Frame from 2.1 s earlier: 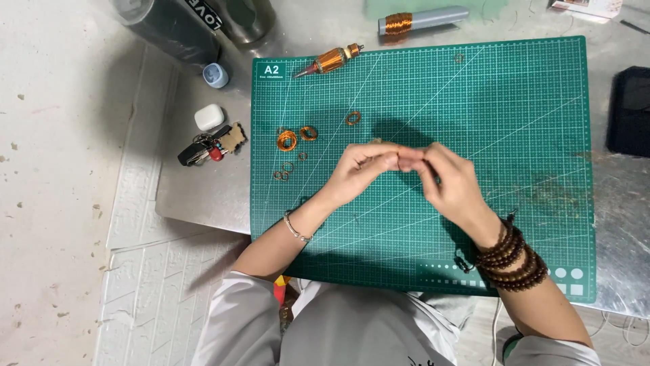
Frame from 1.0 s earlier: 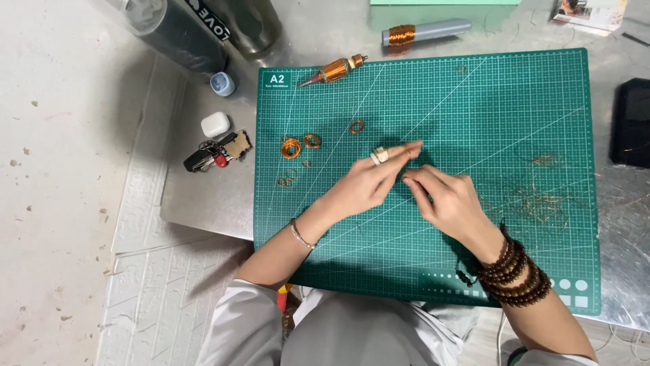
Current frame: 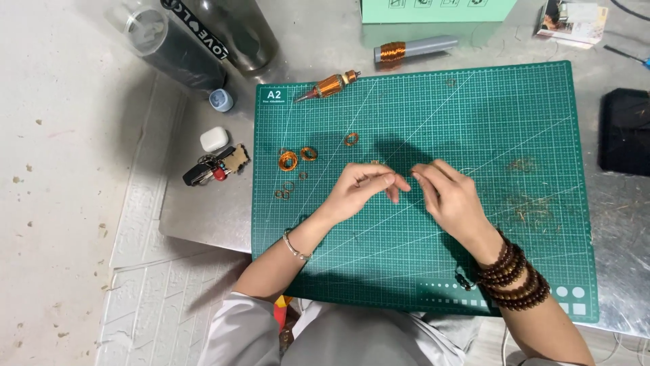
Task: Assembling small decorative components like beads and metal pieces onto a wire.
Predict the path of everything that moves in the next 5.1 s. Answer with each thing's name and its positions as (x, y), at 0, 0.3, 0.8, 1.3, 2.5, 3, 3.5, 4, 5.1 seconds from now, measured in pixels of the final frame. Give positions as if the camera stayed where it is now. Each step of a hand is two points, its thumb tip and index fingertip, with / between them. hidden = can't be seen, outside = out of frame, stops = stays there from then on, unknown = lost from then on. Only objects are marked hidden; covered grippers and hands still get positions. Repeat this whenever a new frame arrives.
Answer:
thin copper wire strand: (396, 178) (384, 161) (399, 167) (388, 157) (385, 162) (402, 184) (405, 190) (390, 160) (404, 184)
left hand: (393, 179)/(407, 186) (383, 167)/(398, 148) (398, 174)/(408, 160) (392, 164)/(399, 152) (389, 168)/(394, 158) (402, 189)/(390, 194) (409, 199)/(419, 190) (391, 168)/(401, 157) (401, 187)/(411, 191)
right hand: (417, 172)/(408, 175) (410, 181)/(399, 183) (410, 184)/(401, 184) (400, 192)/(392, 190) (404, 196)/(399, 192) (407, 196)/(404, 192) (418, 173)/(414, 174) (412, 199)/(402, 199) (410, 184)/(403, 181)

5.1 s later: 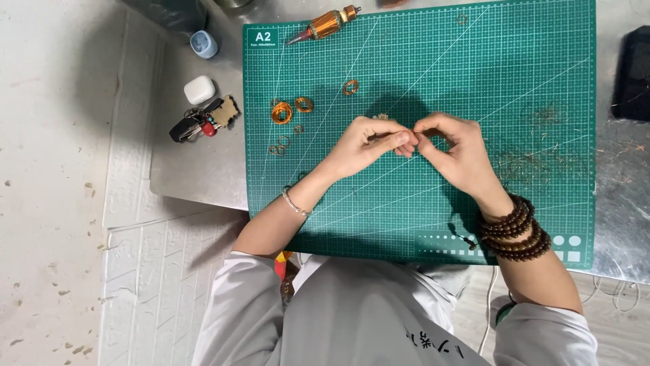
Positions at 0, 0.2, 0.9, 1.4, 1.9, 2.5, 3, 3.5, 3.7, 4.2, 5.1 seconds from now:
thin copper wire strand: (410, 135) (412, 131) (409, 122) (407, 126) (409, 123) (407, 129) (408, 129) (409, 133) (407, 135) (410, 137) (407, 123)
left hand: (407, 138)/(418, 142) (408, 135)/(419, 137) (397, 120)/(412, 118) (398, 118)/(409, 113) (400, 124)/(411, 122) (400, 125)/(414, 130) (401, 127)/(415, 135) (405, 131)/(414, 148) (403, 133)/(413, 148) (396, 130)/(410, 138) (401, 121)/(414, 137)

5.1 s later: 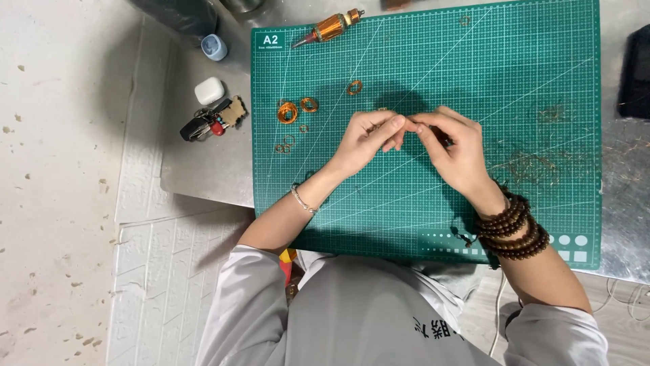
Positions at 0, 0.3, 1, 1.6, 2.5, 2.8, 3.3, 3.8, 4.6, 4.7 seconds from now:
thin copper wire strand: (408, 121) (411, 119) (412, 121) (383, 100) (407, 126) (402, 125) (405, 132) (406, 129) stops
left hand: (402, 119)/(415, 134) (400, 120)/(414, 132) (403, 122)/(418, 130) (369, 99)/(385, 99) (399, 125)/(411, 140) (396, 121)/(408, 136) (399, 133)/(406, 149) (404, 133)/(403, 152) (403, 126)/(410, 137) (401, 123)/(407, 136)
right hand: (419, 123)/(408, 118) (428, 113)/(417, 111) (424, 120)/(416, 121) (451, 109)/(444, 113) (420, 126)/(410, 123) (417, 132)/(404, 120) (407, 140)/(400, 140) (414, 129)/(409, 128) (429, 140)/(418, 146) (423, 143)/(407, 146)

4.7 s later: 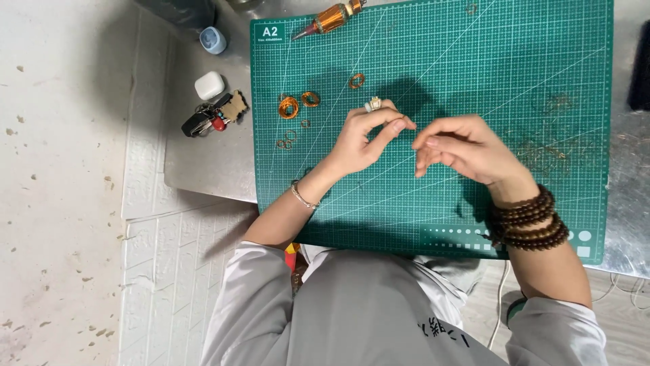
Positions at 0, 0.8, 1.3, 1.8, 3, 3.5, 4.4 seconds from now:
thin copper wire strand: (409, 122) (400, 112) (408, 118) (413, 128) (411, 126) (412, 124) (411, 120)
left hand: (404, 119)/(410, 131) (382, 108)/(400, 117) (392, 116)/(409, 125) (408, 132)/(419, 146) (409, 128)/(405, 148) (412, 130)/(398, 151) (410, 128)/(409, 134)
right hand: (426, 139)/(409, 142) (402, 145)/(395, 139) (411, 129)/(407, 124) (422, 120)/(416, 125) (416, 126)/(409, 128) (424, 122)/(410, 127) (428, 149)/(421, 152)

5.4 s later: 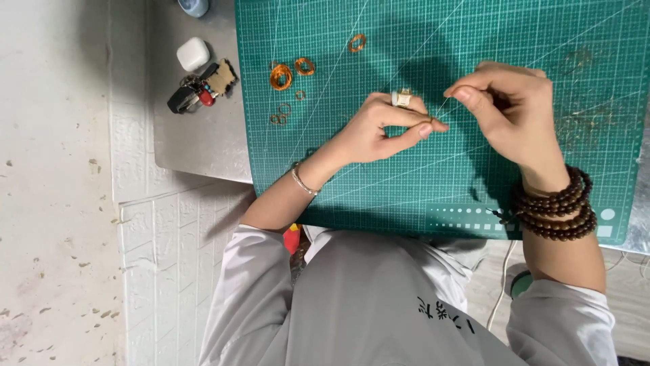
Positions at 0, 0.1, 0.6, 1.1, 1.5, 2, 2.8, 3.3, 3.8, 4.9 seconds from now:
thin copper wire strand: (432, 118) (428, 111) (378, 50) (403, 70) (424, 94) (429, 106) (383, 62) (391, 57) (425, 94) (421, 102)
left hand: (431, 128)/(446, 125) (423, 120)/(441, 120) (387, 67)/(391, 31) (411, 85)/(420, 61) (417, 102)/(436, 95) (423, 118)/(432, 125) (383, 67)/(399, 49) (398, 74)/(406, 40) (413, 105)/(430, 95) (413, 109)/(427, 119)
right hand: (454, 94)/(446, 97) (449, 86)/(442, 91) (409, 111)/(406, 111) (409, 119)/(402, 123) (433, 112)/(417, 116) (442, 96)/(429, 104) (418, 100)/(408, 106) (411, 109)/(412, 109) (444, 89)/(437, 90) (466, 68)/(456, 73)

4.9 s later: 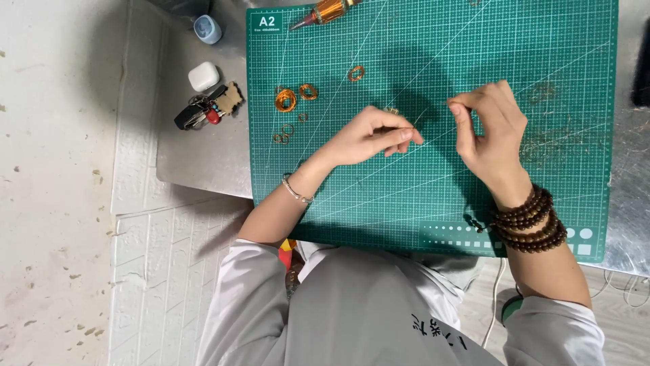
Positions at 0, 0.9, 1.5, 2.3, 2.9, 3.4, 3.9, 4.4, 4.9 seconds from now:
thin copper wire strand: (415, 126) (409, 102) (400, 115) (371, 78) (403, 105) (408, 120) (405, 109) (415, 123) (412, 129)
left hand: (408, 132)/(421, 141) (401, 115)/(416, 105) (401, 119)/(407, 132) (359, 84)/(376, 67) (398, 113)/(418, 95) (403, 122)/(417, 131) (394, 108)/(408, 119) (408, 124)/(413, 140) (407, 128)/(409, 144)
right hand: (454, 98)/(446, 102) (425, 122)/(419, 124) (442, 107)/(440, 114) (418, 127)/(419, 123) (421, 122)/(413, 110) (415, 127)/(412, 128) (414, 129)/(409, 142) (420, 124)/(423, 147) (415, 132)/(417, 153)

